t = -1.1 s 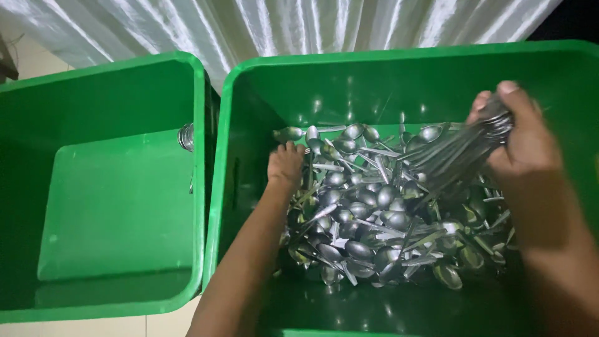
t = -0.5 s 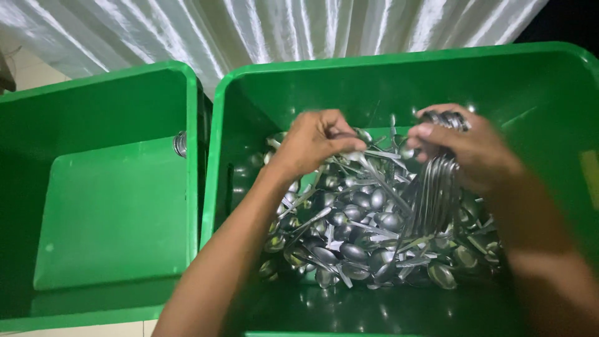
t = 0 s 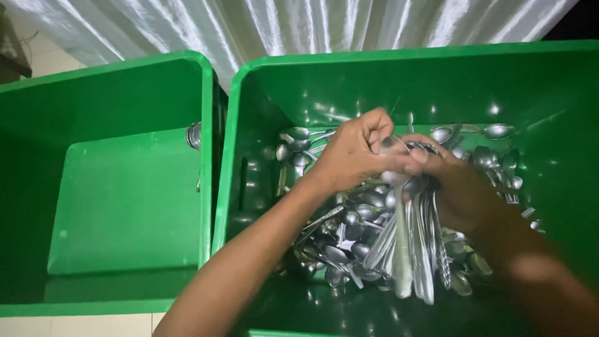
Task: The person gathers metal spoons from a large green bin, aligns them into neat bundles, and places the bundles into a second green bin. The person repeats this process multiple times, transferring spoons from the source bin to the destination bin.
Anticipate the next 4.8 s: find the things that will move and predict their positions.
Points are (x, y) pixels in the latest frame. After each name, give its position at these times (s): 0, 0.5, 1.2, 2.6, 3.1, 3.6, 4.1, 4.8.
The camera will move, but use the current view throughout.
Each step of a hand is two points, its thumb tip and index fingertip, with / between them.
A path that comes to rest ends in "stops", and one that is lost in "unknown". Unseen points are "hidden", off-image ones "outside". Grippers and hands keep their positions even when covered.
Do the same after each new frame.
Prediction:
bundle of metal spoons: (416, 213) (416, 209) (440, 168) (435, 172) (431, 169) (452, 158) (477, 142) (412, 223)
metal spoon: hidden hidden hidden hidden (408, 123) (436, 130) hidden hidden
left hand: (412, 166)/(378, 143) (394, 158)/(381, 122) (305, 163)/(302, 155) (323, 192)/(318, 184) (398, 134)/(390, 130) (389, 148)/(386, 140) (345, 199)/(337, 190) (398, 196)/(402, 179)
right hand: (415, 158)/(400, 143) (420, 153)/(400, 142) (469, 121)/(463, 97) (459, 116)/(451, 104) (465, 111)/(461, 109) (499, 105)/(493, 88) (541, 89)/(531, 82) (481, 155)/(462, 142)

